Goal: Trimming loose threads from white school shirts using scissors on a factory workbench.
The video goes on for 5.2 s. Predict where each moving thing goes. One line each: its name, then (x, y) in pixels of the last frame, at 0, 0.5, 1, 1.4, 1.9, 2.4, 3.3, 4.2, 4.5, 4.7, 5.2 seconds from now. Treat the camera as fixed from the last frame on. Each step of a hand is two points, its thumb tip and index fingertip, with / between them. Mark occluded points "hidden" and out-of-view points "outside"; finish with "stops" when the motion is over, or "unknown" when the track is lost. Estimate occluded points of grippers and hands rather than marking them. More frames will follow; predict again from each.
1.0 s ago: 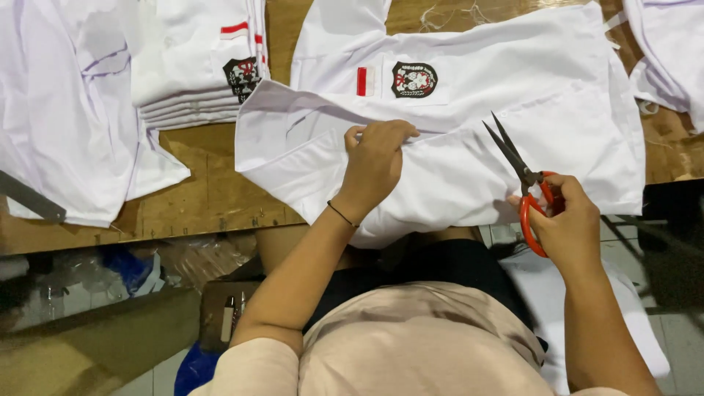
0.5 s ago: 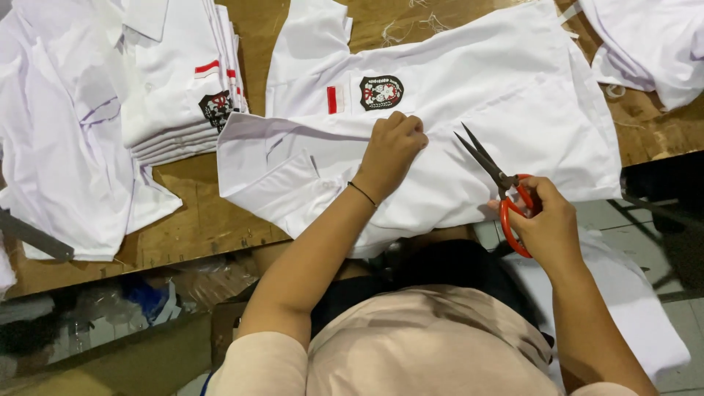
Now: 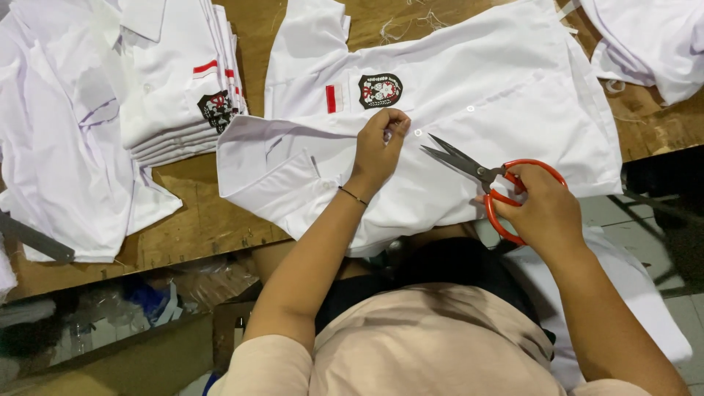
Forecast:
red-handled scissors: (487, 176) (472, 166) (467, 171) (520, 164) (549, 165) (549, 151) (525, 136) (559, 133) (594, 145) (604, 154) (606, 164)
left hand: (406, 122)/(407, 125) (401, 125)/(403, 129) (398, 129)/(402, 135) (392, 120)/(399, 125) (477, 116)/(477, 103) (481, 96)/(480, 101) (472, 75)/(470, 82) (455, 69)/(456, 74) (478, 70)/(473, 85) (506, 101)/(511, 94) (554, 131)/(549, 134)
right hand: (487, 201)/(506, 186) (466, 190)/(493, 169) (473, 189)/(491, 178) (512, 190)/(531, 172) (531, 188)/(557, 178) (535, 173)/(567, 169) (535, 161)/(546, 138) (539, 158)/(575, 148) (573, 165)/(606, 158) (582, 176)/(611, 167) (584, 187)/(614, 170)

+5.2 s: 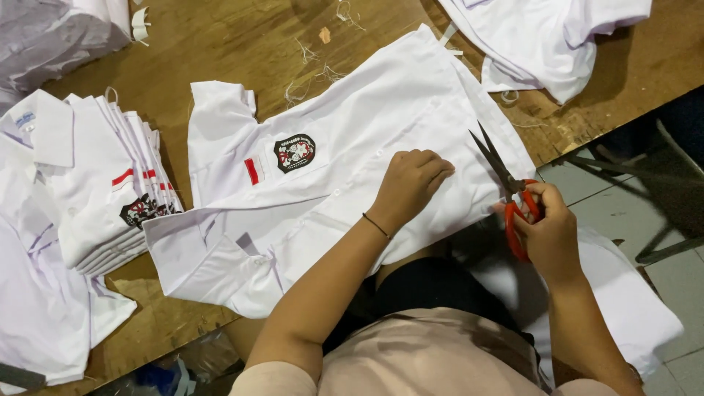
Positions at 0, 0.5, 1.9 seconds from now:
red-handled scissors: (512, 187) (496, 191) (305, 62)
left hand: (451, 169)/(448, 171) (368, 217)/(358, 217) (202, 289)/(212, 294)
right hand: (497, 213)/(522, 190) (483, 218)/(503, 202) (318, 66)/(312, 49)

